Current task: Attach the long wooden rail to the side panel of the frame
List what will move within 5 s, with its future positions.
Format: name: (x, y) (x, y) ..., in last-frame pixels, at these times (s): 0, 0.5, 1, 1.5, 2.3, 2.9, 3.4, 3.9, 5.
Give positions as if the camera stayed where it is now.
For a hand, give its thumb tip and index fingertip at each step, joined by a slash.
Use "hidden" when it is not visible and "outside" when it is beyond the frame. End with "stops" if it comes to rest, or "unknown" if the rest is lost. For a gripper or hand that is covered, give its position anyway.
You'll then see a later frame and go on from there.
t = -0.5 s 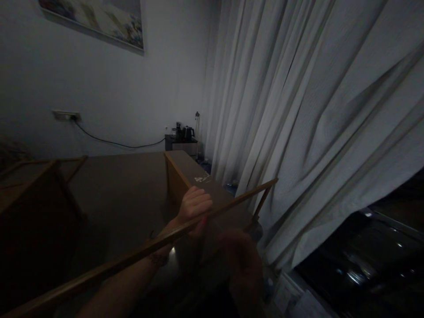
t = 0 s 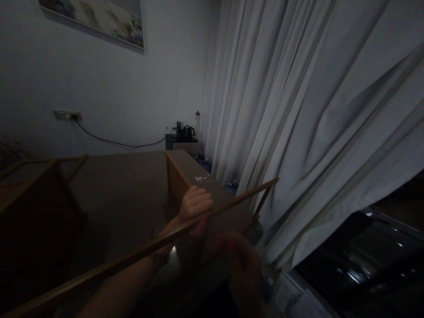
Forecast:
small metal hex key: (220, 236) (228, 233) (219, 230) (228, 227) (228, 225) (229, 234) (218, 236) (218, 229) (228, 228)
right hand: (226, 240)/(215, 241) (228, 235)/(230, 248) (226, 244)/(218, 235) (230, 238)/(229, 219) (234, 237)/(226, 221) (232, 236)/(229, 236) (233, 243)/(220, 244) (225, 242)/(218, 234) (235, 237)/(230, 228)

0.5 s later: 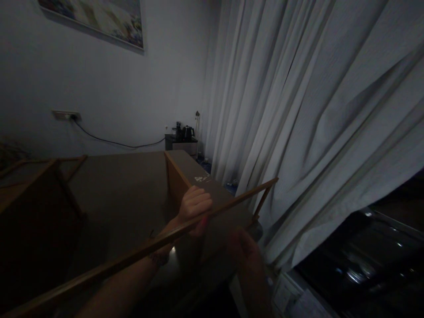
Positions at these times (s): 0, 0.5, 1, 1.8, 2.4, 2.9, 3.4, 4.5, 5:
small metal hex key: (228, 233) (219, 231) (228, 227) (227, 225) (228, 234) (218, 236) (218, 229) (228, 228) (223, 228)
right hand: (228, 235)/(229, 248) (226, 244)/(218, 235) (229, 238)/(229, 219) (233, 237)/(226, 221) (231, 236)/(228, 236) (232, 243)/(220, 244) (224, 242)/(218, 234) (235, 237)/(230, 228) (232, 240)/(229, 235)

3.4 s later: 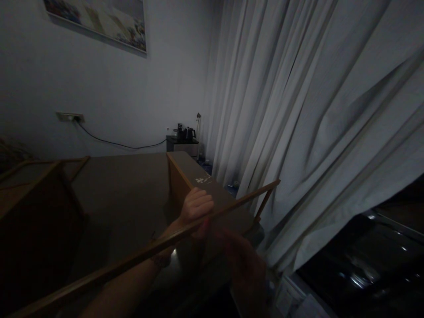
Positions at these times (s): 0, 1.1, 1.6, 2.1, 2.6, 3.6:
small metal hex key: (220, 231) (230, 230) (225, 230) (224, 241) (224, 241) (229, 240)
right hand: (226, 244)/(220, 236) (237, 240)/(232, 231) (235, 243)/(231, 237) (232, 255)/(226, 248) (232, 251)/(226, 248) (233, 241)/(232, 247)

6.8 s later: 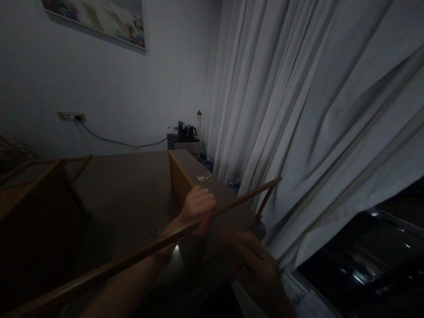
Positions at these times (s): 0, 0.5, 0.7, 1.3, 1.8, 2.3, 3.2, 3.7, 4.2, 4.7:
small metal hex key: (223, 233) (225, 230) (231, 229) (227, 229) (222, 228) (227, 232) (227, 232) (219, 233) (231, 226) (227, 226)
right hand: (229, 254)/(222, 234) (233, 234)/(227, 226) (238, 226)/(236, 209) (229, 240)/(223, 222) (232, 239)/(225, 231) (234, 234)/(227, 233) (230, 235)/(228, 216) (220, 255)/(218, 236) (240, 226)/(242, 208) (227, 241)/(226, 225)

